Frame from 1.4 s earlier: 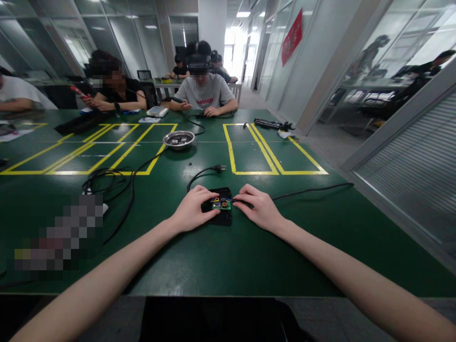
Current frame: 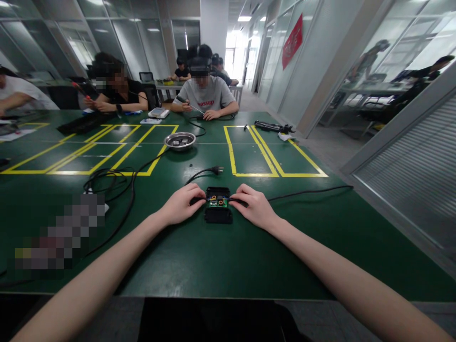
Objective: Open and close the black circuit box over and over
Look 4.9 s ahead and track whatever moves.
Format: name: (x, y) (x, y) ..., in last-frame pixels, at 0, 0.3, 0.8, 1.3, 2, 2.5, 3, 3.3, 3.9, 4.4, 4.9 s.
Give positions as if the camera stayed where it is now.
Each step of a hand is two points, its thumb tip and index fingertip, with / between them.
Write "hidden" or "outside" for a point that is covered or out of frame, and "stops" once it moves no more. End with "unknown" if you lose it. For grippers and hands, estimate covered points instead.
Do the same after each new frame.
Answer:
green circuit board with black power cord: (217, 202) (217, 202) (216, 199) (220, 203) (218, 212) stops
left hand: (204, 201)/(204, 201) (204, 201)/(206, 202) (200, 190)/(187, 204) (198, 194)/(184, 205) (199, 198)/(184, 209) (199, 200)/(185, 210) (201, 202)/(186, 212) (200, 203)/(186, 214) (201, 205)/(188, 217) (209, 205)/(200, 216) (211, 206)/(204, 214)
right hand: (230, 201)/(228, 201) (231, 202)/(230, 202) (243, 190)/(253, 206) (250, 189)/(269, 202) (248, 194)/(266, 206) (247, 194)/(266, 206) (244, 196)/(263, 208) (242, 203)/(261, 211) (233, 213)/(234, 218) (228, 213)/(235, 219) (229, 209)/(233, 214)

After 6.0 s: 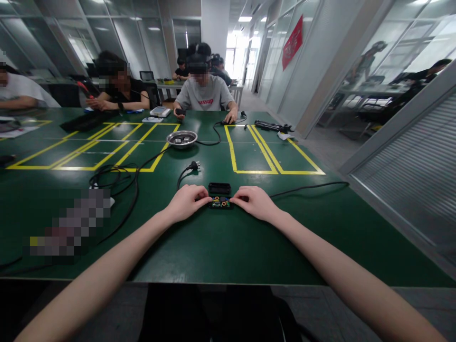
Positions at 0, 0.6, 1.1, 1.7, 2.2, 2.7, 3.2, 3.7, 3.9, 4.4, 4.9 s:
black plastic box lid: (220, 188) (220, 188) (220, 188) (218, 188) (217, 195) (222, 198) (221, 198) (223, 202) stops
left hand: (211, 199)/(206, 203) (208, 203)/(208, 208) (208, 200)/(210, 198) (215, 206)/(215, 177) (215, 206)/(220, 193) (215, 207)/(219, 195) (215, 205)/(215, 196) (220, 210)/(220, 201) (220, 209)/(220, 202) (221, 211)/(220, 204) (223, 213)/(220, 204)
right hand: (229, 200)/(234, 205) (236, 206)/(234, 208) (234, 197)/(232, 199) (230, 197)/(224, 190) (230, 197)/(226, 194) (233, 203)/(227, 195) (228, 209)/(220, 195) (226, 209)/(219, 200) (226, 209)/(220, 201) (224, 211)/(220, 203) (223, 214)/(220, 203)

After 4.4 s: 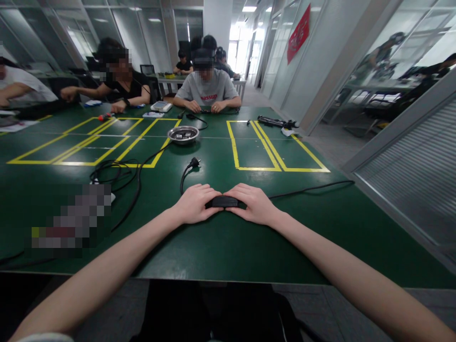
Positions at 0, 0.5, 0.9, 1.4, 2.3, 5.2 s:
green circuit board with black power cord: (225, 202) (225, 204) (223, 212) (223, 210) (225, 207) hidden
black plastic box lid: (225, 200) (225, 202) (222, 209) (222, 208) (223, 205) hidden
black plastic box base: (225, 205) (225, 207) (223, 217) (223, 213) (226, 211) hidden
left hand: (222, 208)/(221, 200) (224, 210)/(221, 201) (226, 207)/(214, 218) (224, 220)/(214, 210) (221, 207)/(220, 204) (219, 208)/(226, 204)
right hand: (226, 207)/(222, 200) (224, 211)/(222, 200) (229, 214)/(221, 210) (221, 219)/(223, 210) (225, 217)/(213, 200) unknown

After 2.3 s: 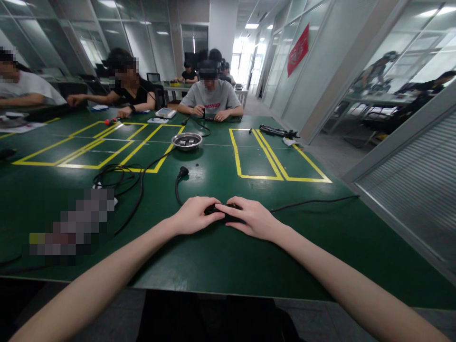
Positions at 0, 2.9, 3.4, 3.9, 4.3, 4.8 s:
green circuit board with black power cord: (227, 215) hidden (308, 179) (273, 202) (231, 229) (230, 220)
black plastic box lid: (225, 213) hidden (306, 178) (265, 197) (214, 221) (223, 206)
black plastic box base: (228, 219) hidden (305, 183) (272, 205) (227, 235) (229, 219)
left hand: (223, 215)/(222, 211) (220, 216)/(228, 212) (221, 217)/(227, 214) (221, 219)/(227, 215) (226, 236)/(225, 219) (225, 237)/(223, 208)

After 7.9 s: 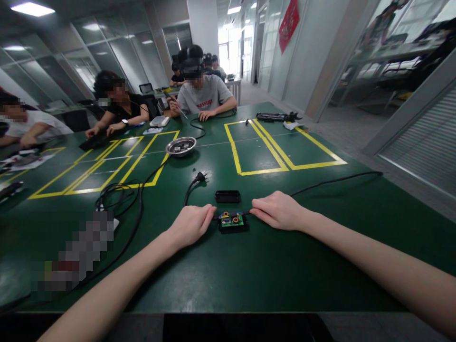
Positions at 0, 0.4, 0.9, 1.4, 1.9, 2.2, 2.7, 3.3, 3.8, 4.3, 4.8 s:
black plastic box lid: (227, 197) (227, 197) (227, 197) (227, 197) (227, 197) (227, 197) (227, 197) (227, 197) (228, 196) (227, 207) (227, 208)
left hand: (214, 209)/(207, 222) (216, 212)/(210, 224) (218, 215)/(211, 226) (218, 217)/(210, 229) (221, 217)/(211, 229) (222, 218)/(213, 228) (218, 217)/(219, 222) (218, 216)/(222, 218) (221, 211)/(220, 195) (230, 233)/(228, 191) (230, 233)/(228, 198)
right hand: (249, 211)/(259, 216) (250, 214)/(261, 219) (249, 215)/(262, 220) (248, 218)/(261, 222) (249, 218)/(260, 226) (246, 218)/(252, 224) (246, 211)/(248, 217) (245, 212)/(242, 212) (244, 202)/(235, 195) (246, 207)/(242, 210) (246, 206)/(236, 203)

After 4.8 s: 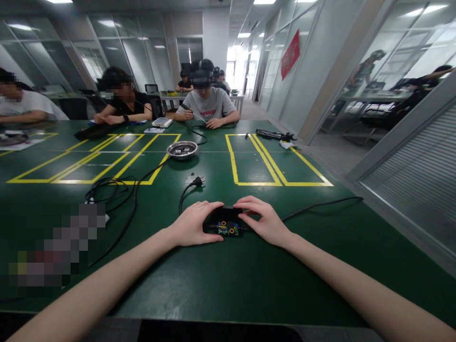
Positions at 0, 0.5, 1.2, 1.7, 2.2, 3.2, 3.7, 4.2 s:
black plastic box lid: (222, 215) (222, 220) (225, 224) (228, 224) (228, 224) (228, 223) (229, 221) (221, 222)
left hand: (221, 240)/(223, 205) (222, 238)/(222, 215) (226, 233)/(225, 219) (228, 233)/(231, 219) (224, 230)/(227, 220) (225, 235)/(227, 211) (224, 228)/(223, 218) (226, 227)/(222, 224)
right hand: (240, 214)/(231, 211) (238, 221)/(232, 216) (234, 230)/(231, 223) (229, 232)/(228, 224) (229, 230)/(228, 224) (232, 227)/(228, 219) (231, 231)/(227, 218) (228, 245)/(216, 217)

